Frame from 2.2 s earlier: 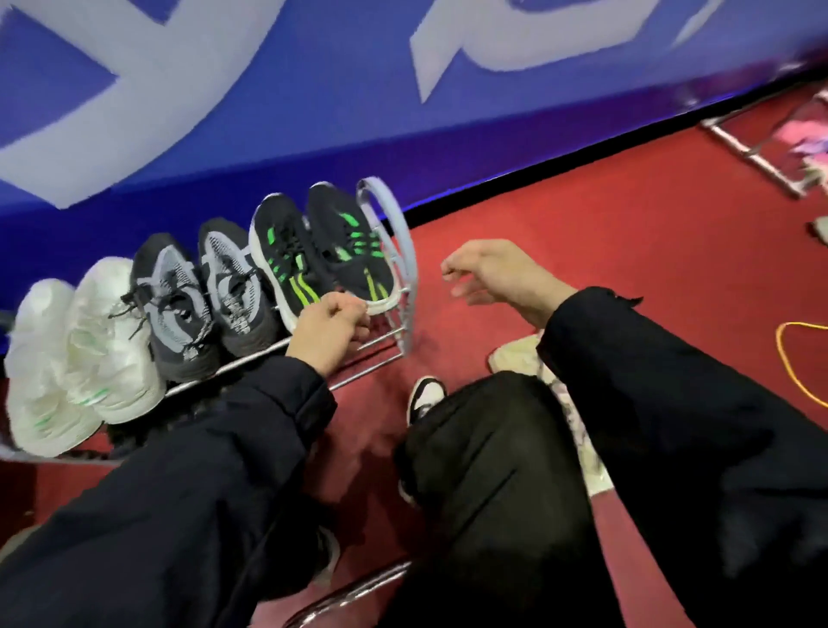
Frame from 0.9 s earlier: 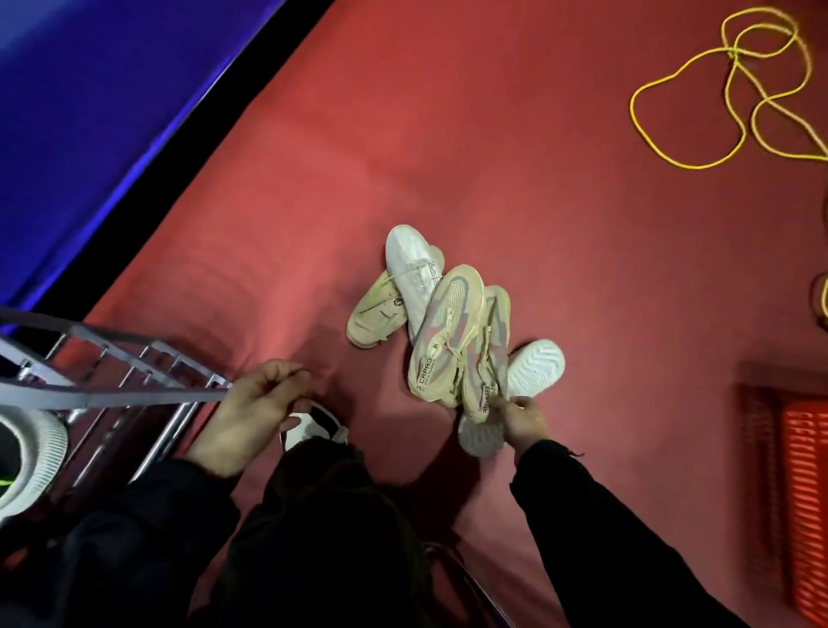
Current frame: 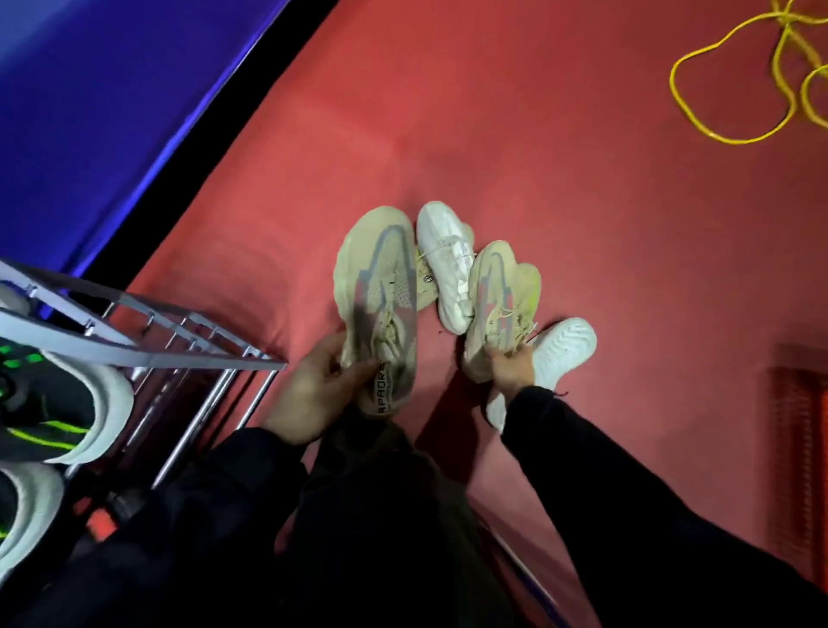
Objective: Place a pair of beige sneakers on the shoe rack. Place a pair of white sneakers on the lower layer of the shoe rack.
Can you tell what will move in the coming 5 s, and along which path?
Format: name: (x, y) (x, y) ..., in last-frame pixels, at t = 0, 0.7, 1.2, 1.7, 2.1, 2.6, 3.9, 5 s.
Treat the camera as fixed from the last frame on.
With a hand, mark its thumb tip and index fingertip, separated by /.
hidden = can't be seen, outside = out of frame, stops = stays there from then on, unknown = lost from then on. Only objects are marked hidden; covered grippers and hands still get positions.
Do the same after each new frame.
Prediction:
beige sneaker with pink and grey trim: (379, 304) (309, 321) outside outside (138, 498) (165, 446) (151, 473) (151, 457)
beige sneaker with pink and grey trim: (492, 308) (433, 290) (183, 471) (176, 534) (197, 468) (208, 458) (207, 405) (180, 385)
left hand: (378, 361)/(376, 348) (284, 344)/(293, 341) outside outside/(111, 607) (140, 502)/(114, 519) (127, 468)/(149, 463) (195, 495)/(193, 484) (216, 334)/(229, 320)
right hand: (481, 341)/(503, 347) (444, 350)/(469, 341) (232, 521)/(294, 462) (186, 559)/(226, 537) (202, 502)/(234, 486) (220, 485)/(252, 470) (199, 410)/(218, 387) (227, 308)/(222, 310)

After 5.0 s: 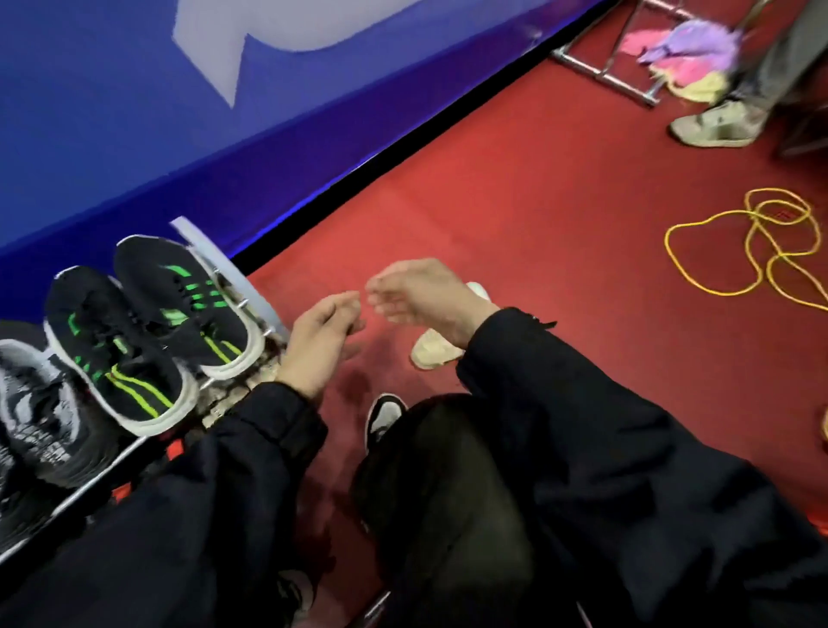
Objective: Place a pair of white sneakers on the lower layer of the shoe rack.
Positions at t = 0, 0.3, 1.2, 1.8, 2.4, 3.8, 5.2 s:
white sneaker: (477, 291) (477, 291) (475, 330) (429, 328) (423, 316) outside outside
white sneaker: (543, 425) (543, 425) (543, 425) (541, 413) (548, 361) outside (131, 587)
left hand: (357, 304)/(367, 298) (450, 316)/(450, 309) (413, 362)/(416, 356) (435, 368)/(428, 357) (427, 354)/(418, 339) outside outside
right hand: (374, 288)/(370, 289) (520, 348)/(514, 362) (464, 375)/(463, 374) (518, 408)/(534, 414) (520, 406)/(524, 403) outside (138, 601)/(153, 567)

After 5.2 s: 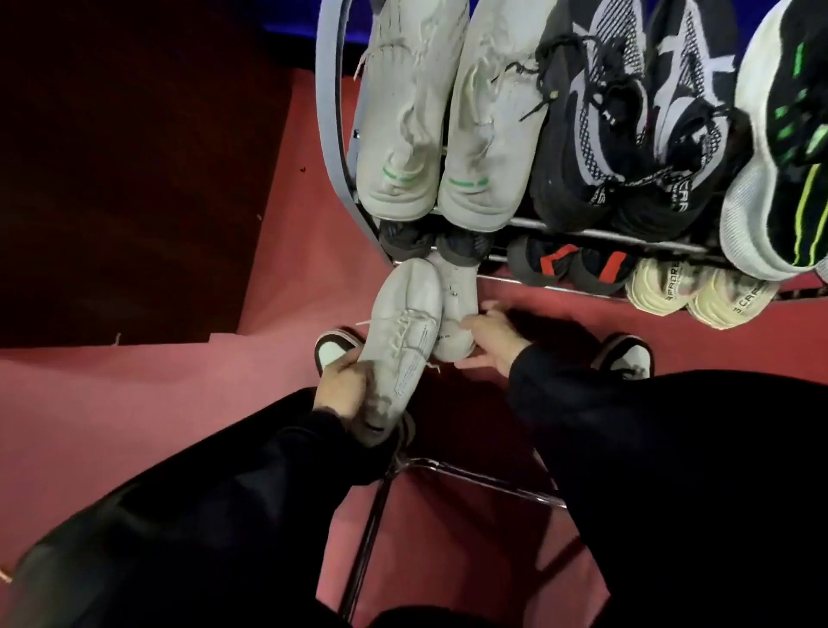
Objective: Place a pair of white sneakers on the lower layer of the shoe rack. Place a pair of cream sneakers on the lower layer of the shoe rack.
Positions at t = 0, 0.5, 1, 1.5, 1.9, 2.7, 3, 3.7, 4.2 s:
white sneaker: (397, 347) (387, 334) (441, 335) (467, 287) (461, 277) (481, 283) stops
white sneaker: (454, 306) (428, 270) (415, 271) stops
left hand: (369, 376)/(384, 365) (363, 370)/(381, 357) (430, 351)/(434, 353) (460, 320)/(440, 306) (443, 324)/(429, 313) (728, 341)/(712, 347) outside (820, 433)/(820, 426) (827, 459)/(823, 449)
right hand: (458, 324)/(470, 307) (429, 267)/(425, 273) (442, 359)/(447, 353) (480, 266)/(470, 277) (462, 283)/(475, 260) (759, 360)/(749, 379) outside (780, 511)/(759, 517) (792, 530)/(796, 538)

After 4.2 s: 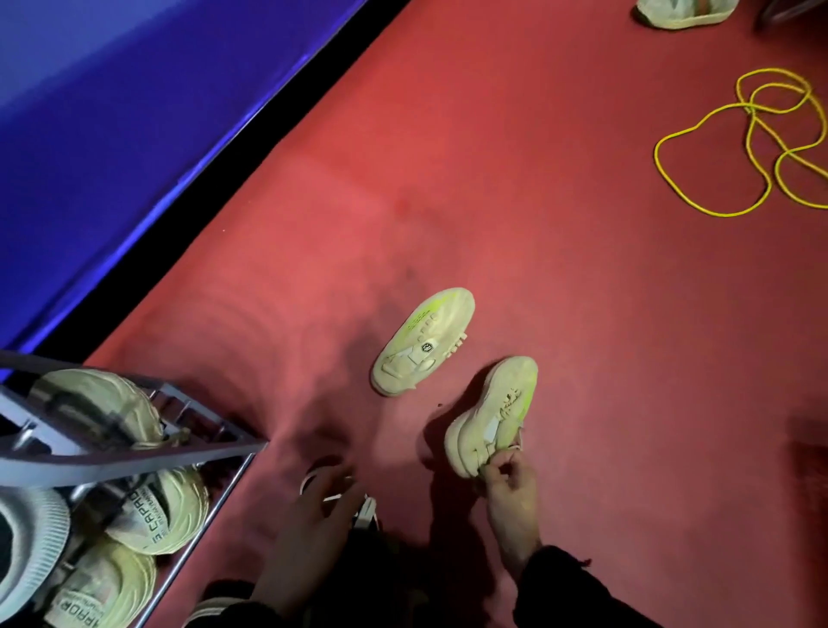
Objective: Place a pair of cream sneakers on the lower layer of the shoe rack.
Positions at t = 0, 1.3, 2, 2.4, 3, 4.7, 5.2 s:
cream sneaker with lime streak: (423, 341) (234, 374) outside outside outside outside outside
cream sneaker with lime streak: (493, 414) (352, 402) outside outside outside outside (154, 606)
left hand: (367, 488)/(366, 471) (311, 562)/(327, 505) outside outside outside outside outside/(148, 614)
right hand: (482, 467)/(488, 472) (365, 518)/(338, 487) outside outside outside outside (207, 610)/outside

